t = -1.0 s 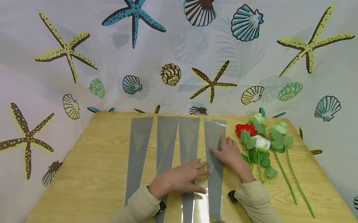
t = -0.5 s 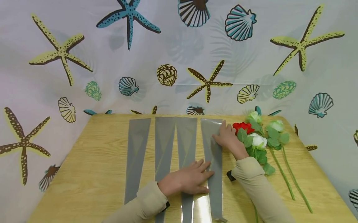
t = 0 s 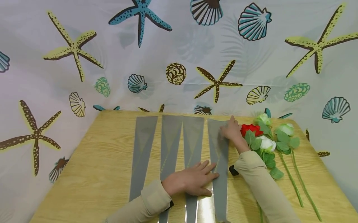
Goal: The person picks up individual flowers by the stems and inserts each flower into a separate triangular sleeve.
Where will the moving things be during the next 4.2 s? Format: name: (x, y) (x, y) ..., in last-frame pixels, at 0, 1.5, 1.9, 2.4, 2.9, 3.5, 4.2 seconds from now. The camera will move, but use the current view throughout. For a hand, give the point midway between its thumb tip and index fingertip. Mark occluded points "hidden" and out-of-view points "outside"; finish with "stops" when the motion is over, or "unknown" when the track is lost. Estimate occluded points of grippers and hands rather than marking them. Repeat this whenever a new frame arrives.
gray and clear triangular flower sleeve: (220, 161) (211, 135) (198, 132) (195, 134) (196, 135) stops
right hand: (226, 120) (233, 102) (232, 113) (233, 121) (231, 126) (229, 127) (230, 123)

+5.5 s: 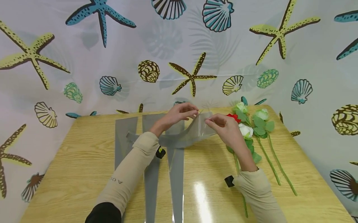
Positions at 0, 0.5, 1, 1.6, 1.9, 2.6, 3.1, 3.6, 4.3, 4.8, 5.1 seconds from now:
gray and clear triangular flower sleeve: (177, 141) (182, 148) (181, 148) (178, 143) (178, 140) (180, 144) (181, 145) (180, 143) stops
left hand: (198, 112) (198, 115) (200, 114) (204, 113) (205, 113) (206, 112) (204, 119) (205, 125) stops
right hand: (206, 121) (206, 121) (207, 121) (206, 124) (206, 127) (208, 126) (210, 123) (210, 122) (217, 119) (240, 128) (232, 135)

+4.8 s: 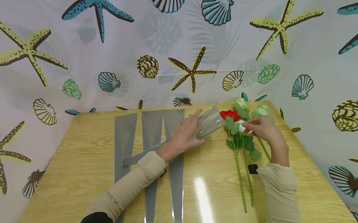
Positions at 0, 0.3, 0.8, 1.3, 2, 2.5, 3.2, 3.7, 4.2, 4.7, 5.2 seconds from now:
gray and clear triangular flower sleeve: (179, 141) (180, 138) (180, 137) (179, 140) (178, 141) (178, 140) (175, 141) (175, 142) (175, 142) (168, 144) (165, 146)
red rose with green stem: (234, 142) (234, 142) (234, 136) (231, 139) (241, 124) (307, 101) (298, 96) (311, 96) (298, 93) (256, 96) (252, 97)
left hand: (204, 123) (204, 121) (204, 120) (204, 122) (204, 125) (204, 128) (202, 131) (201, 131) (202, 130) (202, 125) (203, 127)
right hand: (240, 124) (231, 132) (233, 133) (230, 131) (239, 117) (304, 98) (300, 92) (314, 93) (299, 90) (258, 92) (255, 93)

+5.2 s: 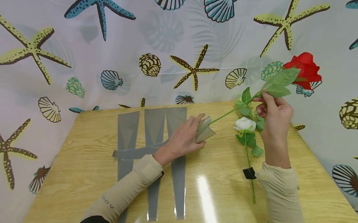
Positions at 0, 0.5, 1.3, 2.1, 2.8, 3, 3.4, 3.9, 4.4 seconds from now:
gray and clear triangular flower sleeve: (166, 146) (165, 147) (163, 154) (171, 149) (172, 141) (173, 142) (173, 142) (173, 140) (174, 139)
red rose with green stem: (255, 97) (257, 96) (248, 98) (232, 106) (212, 114) stops
left hand: (204, 126) (205, 127) (202, 128) (205, 117) (204, 109) (204, 108) (204, 108) (205, 107) (207, 106)
right hand: (259, 92) (260, 93) (249, 95) (236, 102) (221, 107) (221, 107) (220, 107) stops

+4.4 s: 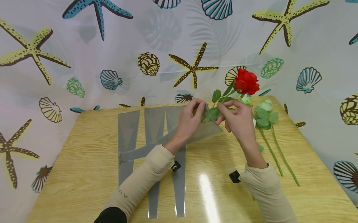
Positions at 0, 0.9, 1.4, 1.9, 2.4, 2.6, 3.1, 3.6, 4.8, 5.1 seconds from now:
red rose with green stem: (211, 113) (209, 114) (210, 114) (208, 114) (209, 112) (210, 112) (210, 111) (209, 111) (202, 116) (203, 113)
left hand: (206, 104) (209, 105) (209, 104) (208, 103) (209, 100) (209, 100) (207, 99) (206, 99) (204, 96) (203, 94)
right hand: (217, 106) (213, 111) (216, 107) (217, 104) (221, 103) (222, 103) (223, 103) (223, 104) (214, 110) (218, 109)

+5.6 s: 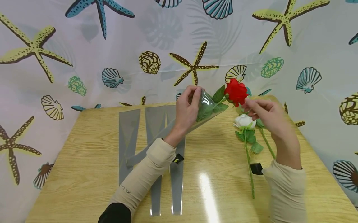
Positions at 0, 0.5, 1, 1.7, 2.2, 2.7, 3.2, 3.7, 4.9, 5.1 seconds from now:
gray and clear triangular flower sleeve: (172, 133) (171, 132) (170, 132) (170, 130) (171, 129) (170, 129) (169, 129) (168, 129) stops
red rose with green stem: (205, 113) (202, 114) (198, 117) (195, 118) (192, 119) (189, 119) (185, 120) (182, 123) (178, 125) (177, 123)
left hand: (203, 91) (204, 92) (204, 92) (207, 92) (208, 92) (208, 92) (207, 91) (207, 91) (210, 92) (210, 91)
right hand: (241, 103) (238, 95) (230, 98) (227, 99) (226, 99) (221, 101) (219, 102) (216, 107) (210, 111) (212, 110)

